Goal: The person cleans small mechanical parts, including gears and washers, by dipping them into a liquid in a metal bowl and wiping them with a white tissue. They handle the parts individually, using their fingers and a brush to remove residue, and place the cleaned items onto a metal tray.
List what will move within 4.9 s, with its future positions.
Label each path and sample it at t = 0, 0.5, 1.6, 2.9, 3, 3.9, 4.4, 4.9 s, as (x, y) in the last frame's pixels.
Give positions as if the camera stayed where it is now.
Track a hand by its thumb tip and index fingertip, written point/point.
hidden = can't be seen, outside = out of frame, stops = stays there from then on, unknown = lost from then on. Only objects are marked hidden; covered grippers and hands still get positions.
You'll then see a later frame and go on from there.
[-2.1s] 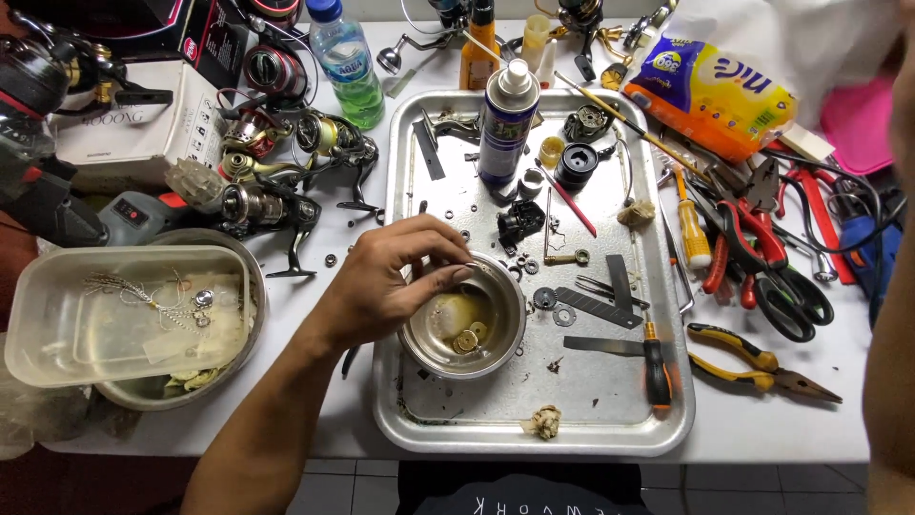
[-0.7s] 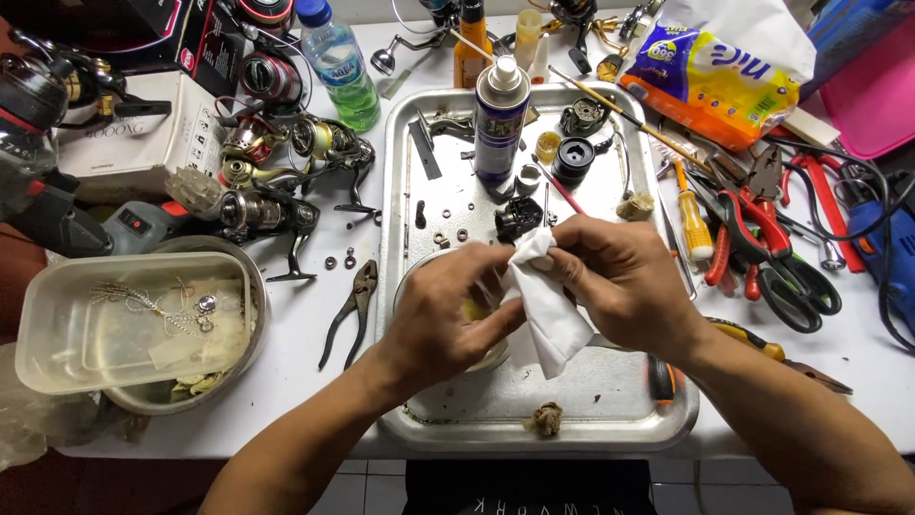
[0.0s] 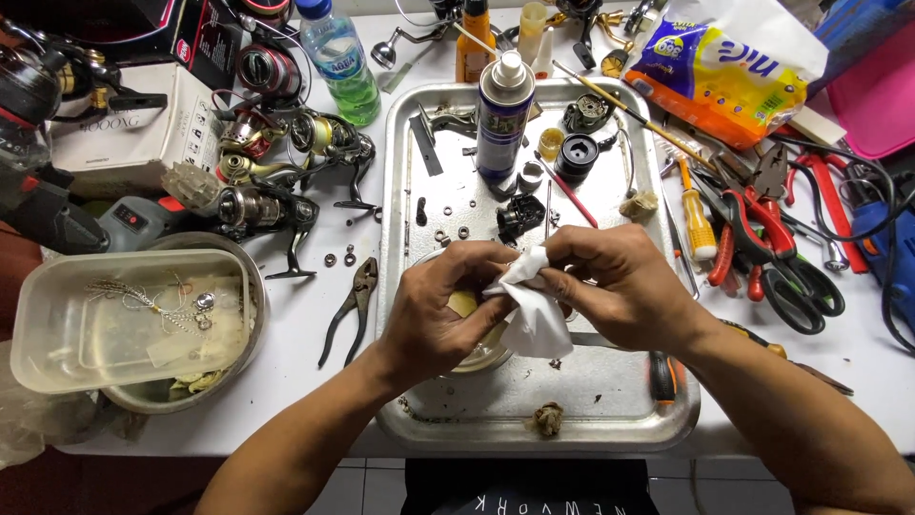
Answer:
white tissue: (532, 305) (515, 324) (515, 293) (507, 306) (506, 290) (428, 234) (408, 231) (405, 231)
small silver washer: hidden hidden hidden (521, 272) (550, 247) (590, 237) (605, 234) (605, 234)
left hand: (516, 293)/(514, 253) (515, 290)/(514, 285) (491, 275)/(491, 266) (506, 285)/(492, 253) (497, 279)/(484, 244) (409, 216)/(394, 189) (391, 211)/(376, 188) (389, 211)/(374, 189)
right hand: (532, 274)/(529, 275) (531, 283)/(524, 278) (541, 258)/(527, 247) (538, 268)/(538, 262) (566, 243)/(568, 237) (548, 268)/(540, 255) (473, 328)/(479, 318) (467, 304)/(481, 313)

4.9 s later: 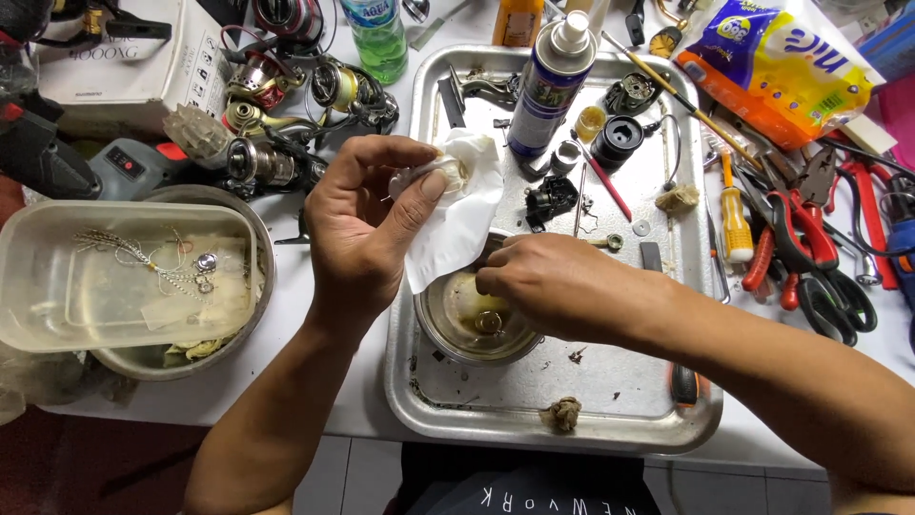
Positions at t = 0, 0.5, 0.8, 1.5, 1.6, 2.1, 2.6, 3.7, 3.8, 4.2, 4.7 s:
white tissue: (453, 207) (458, 207) (457, 206) (473, 215) (478, 217) (520, 236) (514, 250) (509, 261) (505, 266) (504, 250) (529, 251)
left hand: (438, 183)/(423, 156) (444, 184)/(429, 158) (445, 182)/(430, 156) (467, 186)/(459, 165) (470, 189)/(462, 166) (504, 241)/(510, 190) (518, 254)/(525, 227) (523, 263)/(518, 261) (515, 262)/(514, 266) (510, 252)/(513, 249) (504, 271)/(524, 222)
right hand: (496, 291)/(511, 301) (490, 313)/(508, 316) (483, 303)/(506, 311) (506, 294)/(501, 298) (507, 295)/(500, 301) (565, 229)/(556, 226) (547, 240)/(536, 236) (532, 264)/(538, 263) (527, 271)/(537, 272) (538, 254)/(540, 215) (561, 241)/(564, 230)

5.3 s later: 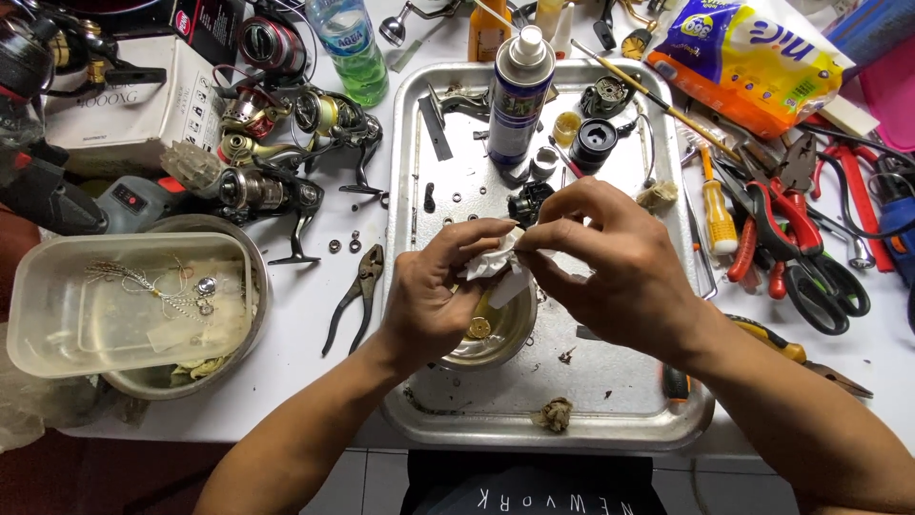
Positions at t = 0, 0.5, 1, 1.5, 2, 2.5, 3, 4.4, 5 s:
white tissue: (500, 263) (492, 259) (474, 245) (463, 241) (418, 217) (414, 218) (413, 218) (415, 220) (423, 218)
small silver washer: hidden (531, 228) (617, 187) (620, 210) stops
left hand: (498, 279)/(505, 226) (497, 267)/(487, 241) (476, 242)/(462, 220) (464, 237)/(450, 213) (411, 208)/(396, 190) (410, 209)/(394, 190) (410, 209)/(394, 190) (415, 210)/(398, 191) (421, 215)/(409, 192)
right hand: (521, 256)/(523, 241) (544, 236)/(542, 226) (615, 186)/(625, 184) (627, 180)/(632, 170) (485, 312)/(481, 318) (467, 304)/(471, 305) (465, 303)/(462, 292) (474, 302)/(487, 297) (493, 282)/(497, 276)

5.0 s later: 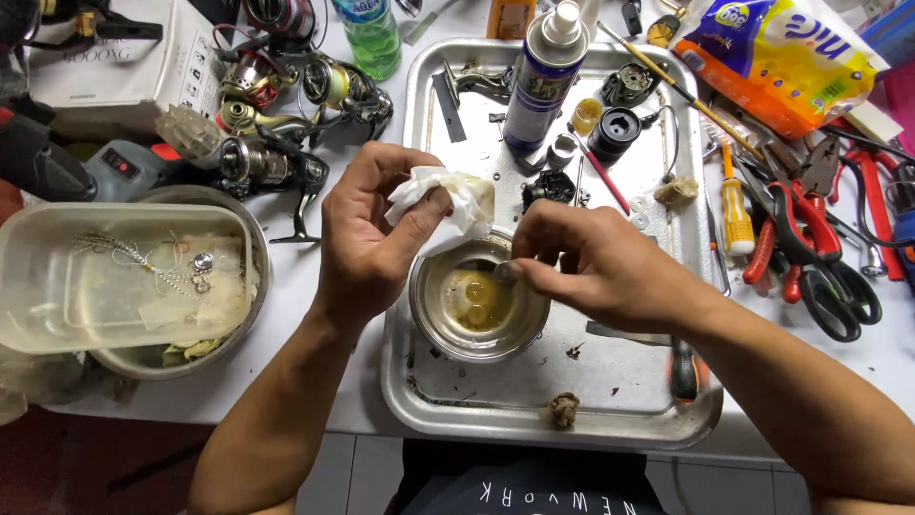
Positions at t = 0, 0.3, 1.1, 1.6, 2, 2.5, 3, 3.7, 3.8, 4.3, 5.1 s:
white tissue: (446, 205) (446, 205) (452, 215) (477, 233) (493, 244) (470, 246) (478, 256) (492, 255) (498, 254) (485, 254) (500, 244)
small silver washer: (503, 272) (503, 273) (508, 268) (512, 264) hidden hidden hidden hidden hidden hidden (544, 238)
left hand: (445, 201)/(433, 175) (445, 202)/(434, 175) (454, 207)/(445, 180) (478, 229)/(468, 207) (515, 262)/(502, 216) (488, 252)/(487, 226) (490, 254)/(488, 233) (512, 260)/(508, 230) (518, 262)/(511, 232) (513, 250)/(507, 234) (504, 257)/(497, 227)
right hand: (513, 274)/(518, 268) (513, 288)/(498, 257) (507, 294)/(501, 283) (521, 275)/(529, 266) (522, 241)/(526, 229) (501, 280)/(517, 230) (513, 275)/(515, 224) (518, 257)/(516, 224) (522, 251)/(522, 226) (528, 259)/(523, 245) (557, 262)/(548, 249)

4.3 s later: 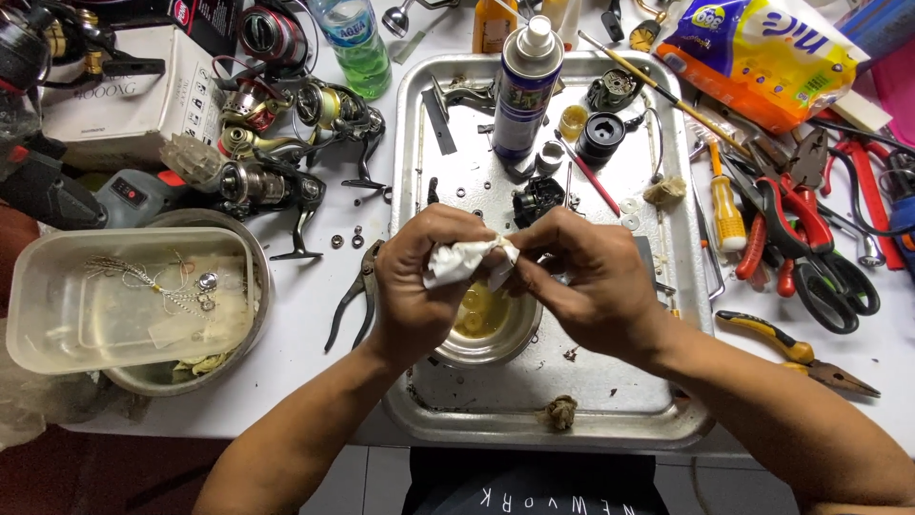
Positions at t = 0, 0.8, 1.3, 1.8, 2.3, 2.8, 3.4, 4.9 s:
white tissue: (470, 262) (482, 251) (493, 262) (497, 265) (463, 231) (459, 230) (443, 220) (416, 208)
small silver washer: hidden (521, 244) (525, 247) (529, 250) (629, 177) (625, 191) hidden (624, 188)
left hand: (498, 257)/(490, 242) (488, 264)/(481, 235) (491, 267)/(485, 242) (506, 275)/(497, 242) (471, 243)/(453, 207) (459, 242)/(445, 206) (441, 224)/(430, 197) (422, 199)/(406, 184)
right hand: (512, 265)/(507, 252) (536, 266)/(525, 254) (538, 258)/(538, 237) (540, 260)/(537, 243) (632, 178)/(645, 171) (627, 197)/(633, 176) (573, 222)/(575, 201) (482, 298)/(479, 297)

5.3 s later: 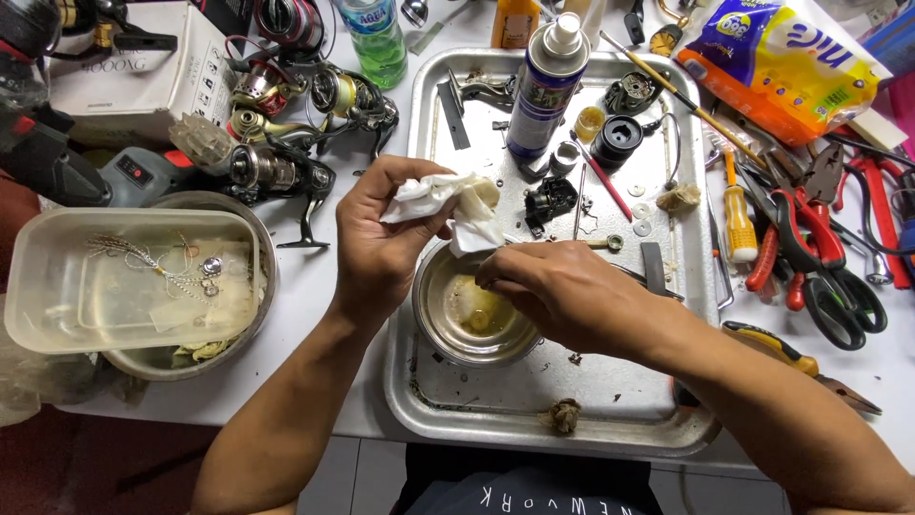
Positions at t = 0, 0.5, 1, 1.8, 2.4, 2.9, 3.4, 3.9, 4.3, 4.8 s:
white tissue: (448, 205) (484, 231) (502, 261) (497, 247) (502, 260) (511, 260) (522, 281) (539, 242) (539, 251) (514, 255)
left hand: (456, 199)/(440, 180) (486, 246)/(475, 206) (511, 270)/(504, 234) (502, 255)/(501, 223) (509, 271)/(504, 247) (503, 288)/(519, 242) (517, 258)/(503, 249) (524, 272)/(510, 231) (498, 264)/(520, 243) (503, 278)/(523, 224)
right hand: (496, 287)/(493, 285) (571, 233)/(580, 224) (534, 248)/(542, 237) (541, 260)/(534, 225) (533, 258)/(532, 247) (551, 237)/(535, 228) (528, 261)/(524, 252) (545, 239)/(563, 231) (534, 264)/(534, 258) (542, 255)/(531, 249)

